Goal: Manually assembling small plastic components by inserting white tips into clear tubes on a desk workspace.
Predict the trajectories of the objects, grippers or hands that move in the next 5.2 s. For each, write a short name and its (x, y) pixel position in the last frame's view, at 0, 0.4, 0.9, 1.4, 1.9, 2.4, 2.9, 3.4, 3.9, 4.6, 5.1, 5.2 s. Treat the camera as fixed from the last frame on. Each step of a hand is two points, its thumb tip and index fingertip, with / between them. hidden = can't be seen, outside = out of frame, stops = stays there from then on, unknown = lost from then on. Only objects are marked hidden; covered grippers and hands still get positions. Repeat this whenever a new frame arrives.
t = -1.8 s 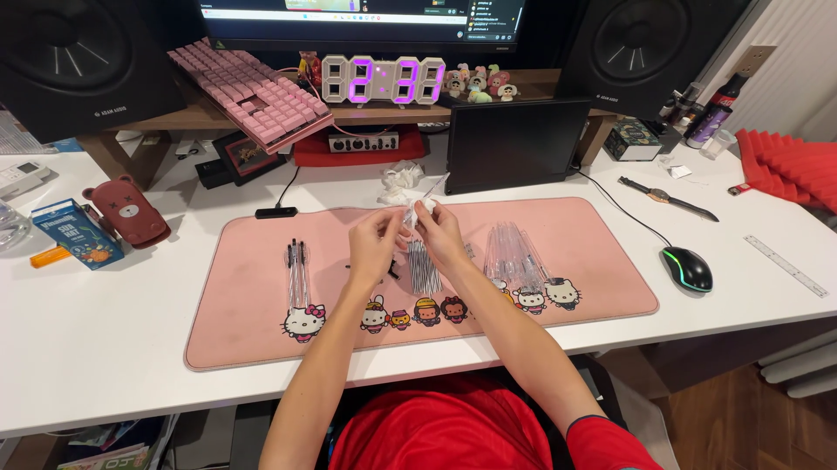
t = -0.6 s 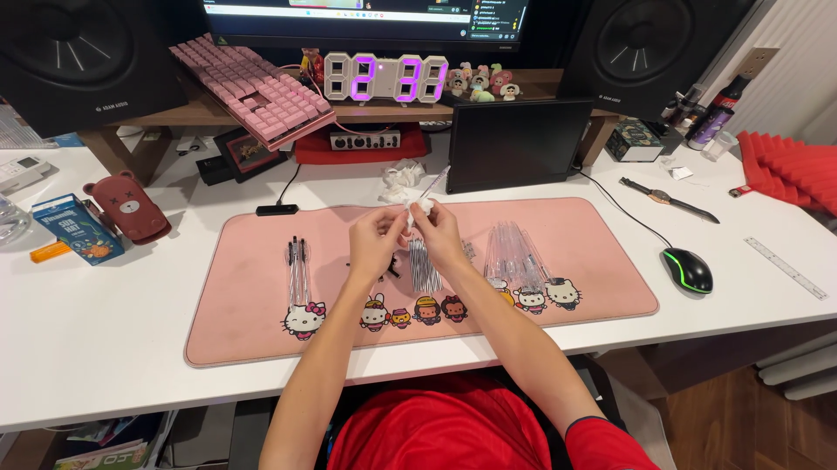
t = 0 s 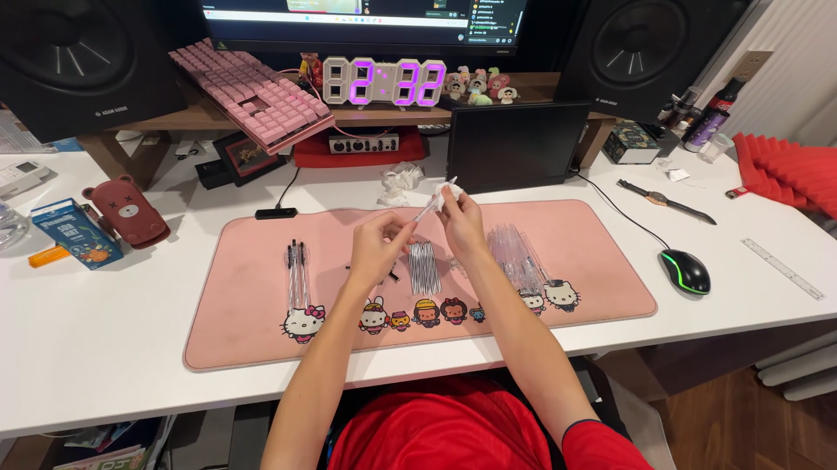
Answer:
clear plastic pen barrel: (426, 210) (419, 200) (424, 211) (423, 209) (418, 204) (405, 216) (380, 200) (395, 215) (401, 221) stops
crumpled white wipe: (445, 196) (417, 209) (445, 196) (434, 203) (420, 209) (422, 211) (433, 203) (416, 204) stops
left hand: (414, 225)/(413, 230) (408, 224)/(400, 223) (419, 231)/(409, 229) (417, 224)/(408, 225) (408, 221)/(405, 214) (415, 219)/(411, 205) (362, 197)/(371, 194) (390, 209)/(391, 206) (404, 218)/(401, 216) (407, 224)/(404, 226) stops
right hand: (444, 186)/(440, 184) (414, 202)/(410, 201) (444, 183)/(441, 184) (431, 190)/(427, 192) (414, 201)/(409, 202) (421, 197)/(414, 202) (432, 192)/(428, 194) (410, 205)/(408, 197) (413, 209)/(411, 204) (419, 197)/(417, 191) (412, 202)/(411, 199) (414, 204)/(415, 194)

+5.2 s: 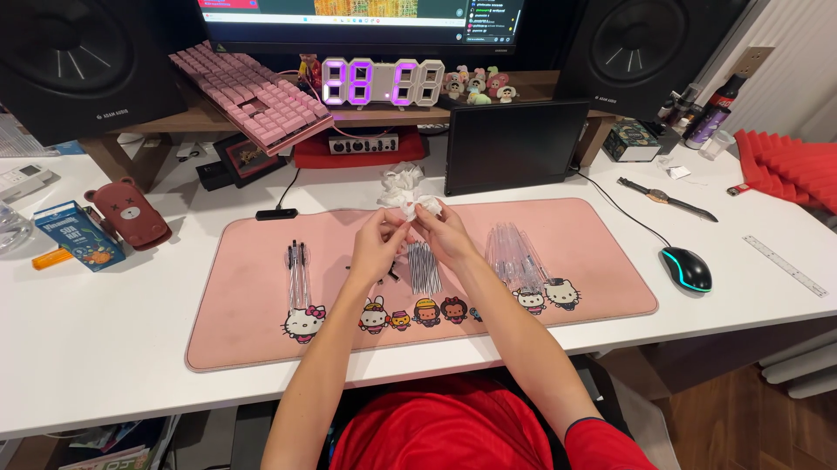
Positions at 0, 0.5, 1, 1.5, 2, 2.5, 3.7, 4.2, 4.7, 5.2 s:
crumpled white wipe: (420, 206) (427, 201) (430, 200) (417, 209) (438, 195) (414, 203) stops
right hand: (415, 203)/(415, 194) (421, 200)/(422, 191) (423, 197)/(424, 192) (410, 207)/(413, 200) (435, 194)/(440, 187) (412, 207)/(418, 199) (417, 204)/(414, 205) stops

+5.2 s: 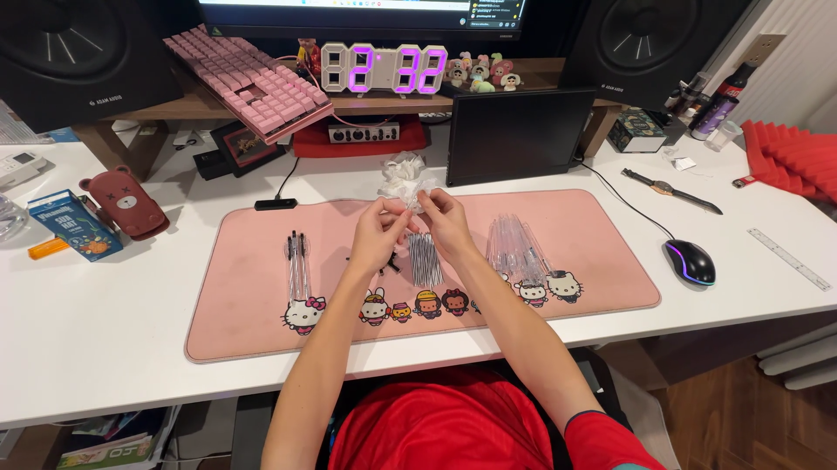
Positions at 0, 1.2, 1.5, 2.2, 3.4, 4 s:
clear plastic pen barrel: (405, 214) (377, 194) (376, 194) (379, 191) (404, 203) (411, 214)
left hand: (410, 213)/(406, 214) (378, 200)/(373, 199) (378, 203)/(372, 201) (381, 203)/(375, 201) (394, 209)/(403, 205) (410, 216)/(419, 215)
right hand: (419, 193)/(417, 198) (450, 190)/(447, 185) (475, 226)/(477, 228) (468, 233)/(475, 230) (430, 193)/(431, 189) (449, 180)/(448, 177)

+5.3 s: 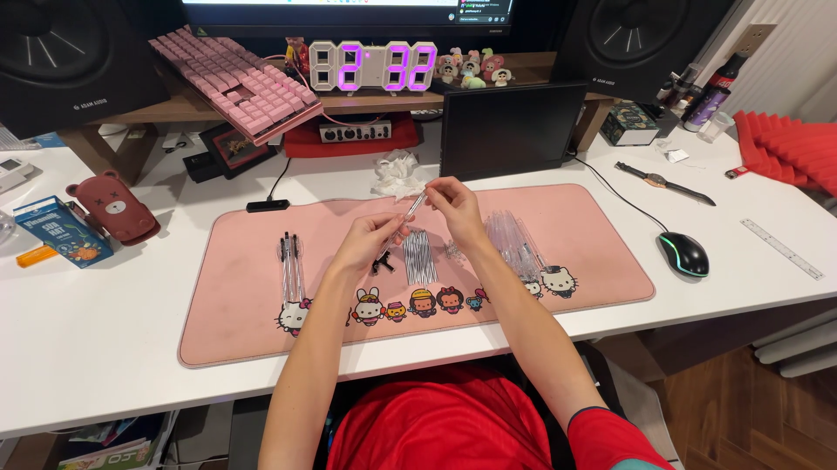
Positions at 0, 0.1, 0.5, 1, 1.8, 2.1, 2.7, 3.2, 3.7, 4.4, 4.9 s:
clear plastic pen barrel: (408, 214) (408, 214) (407, 213) (407, 213) (405, 216) (401, 224) (413, 214) (425, 208) (410, 217) (357, 221) (337, 230)
left hand: (405, 216)/(410, 216) (404, 216)/(409, 216) (404, 215)/(410, 215) (403, 214)/(410, 214) (404, 213)/(411, 215) (402, 214)/(411, 216) (398, 209)/(412, 217) (399, 210)/(412, 220) (412, 227)/(414, 225) (365, 224)/(356, 231) (334, 237)/(330, 241)
right hand: (428, 189)/(427, 183) (427, 191)/(425, 185) (426, 192)/(423, 187) (426, 192)/(422, 187) (424, 192)/(421, 188) (422, 194)/(419, 184) (437, 182)/(435, 174) (450, 175)/(448, 170) (411, 201)/(410, 189) (422, 227)/(428, 228) (425, 234)/(435, 234)

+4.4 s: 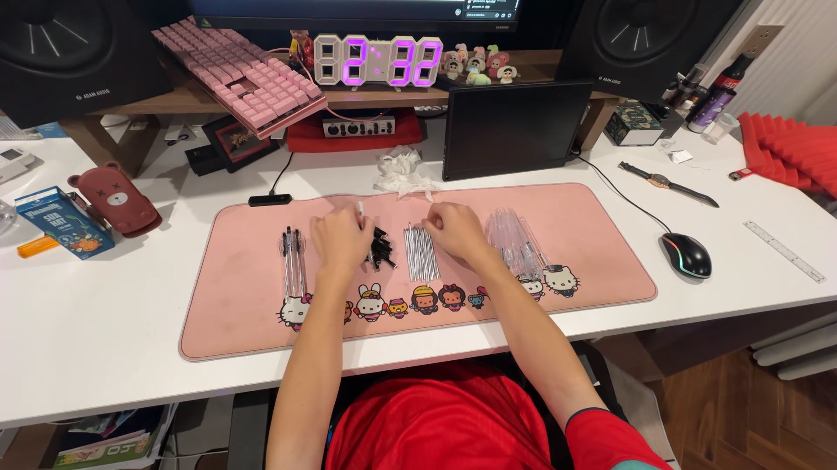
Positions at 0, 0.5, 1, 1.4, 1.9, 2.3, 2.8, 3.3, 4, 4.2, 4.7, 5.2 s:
clear plastic pen barrel: (360, 217) (339, 226) (339, 229) (338, 233) stops
crumpled white wipe: (420, 187) (420, 187) (420, 187) (420, 187) (420, 187) (420, 187) (411, 186) (408, 183) (400, 197) (400, 197) (408, 191) (400, 199)
thin white pen refill: hidden hidden hidden (431, 245) (421, 214) (377, 212) (369, 187) (382, 193) (396, 203) (398, 200) (411, 199) (410, 192)
left hand: (367, 220)/(359, 227) (336, 233)/(332, 237) (334, 234)/(324, 237) (355, 213)/(351, 211) (418, 225)/(420, 230) (373, 200)/(381, 205) (370, 200)/(375, 195) (382, 199)/(387, 196) (402, 206)/(401, 204) (405, 209)/(403, 207) stops
right hand: (425, 225)/(430, 225) (428, 231)/(438, 231) (431, 230)/(440, 232) (435, 216)/(440, 221) (425, 198)/(421, 204) (440, 171)/(443, 156) (430, 191)/(425, 188) (423, 187)/(413, 172) (404, 203)/(400, 194) (405, 204)/(406, 189) (416, 196)/(418, 177) (405, 203)/(402, 192)

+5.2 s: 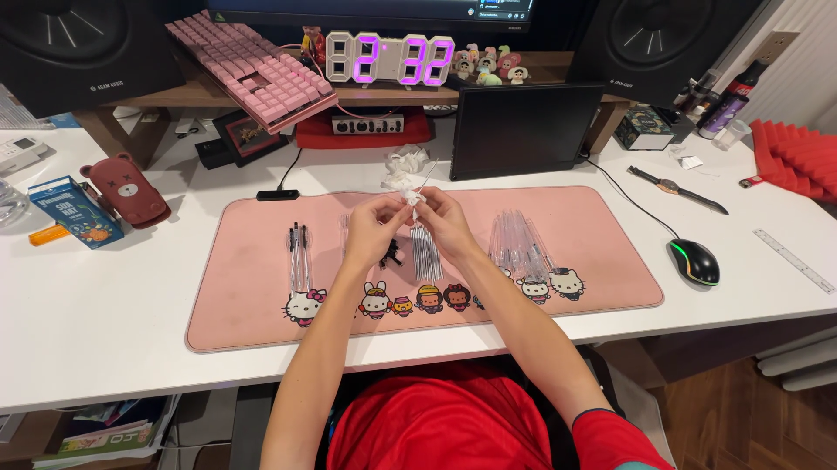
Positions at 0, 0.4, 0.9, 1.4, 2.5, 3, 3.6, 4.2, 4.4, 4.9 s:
crumpled white wipe: (412, 197) (420, 191) (431, 187) (411, 199) (443, 184) (419, 197) (439, 186) (421, 203) stops
thin white pen refill: (418, 191) (425, 191) (437, 182) (430, 182) (435, 191) (427, 187) (430, 197) (413, 222) stops
right hand: (413, 202)/(411, 190) (421, 193)/(419, 185) (430, 185)/(430, 179) (411, 200)/(410, 193) (446, 179)/(442, 176) (422, 194)/(418, 193) (440, 181)/(436, 180) (422, 199)/(415, 196) (423, 197)/(418, 195) (430, 193)/(424, 191)

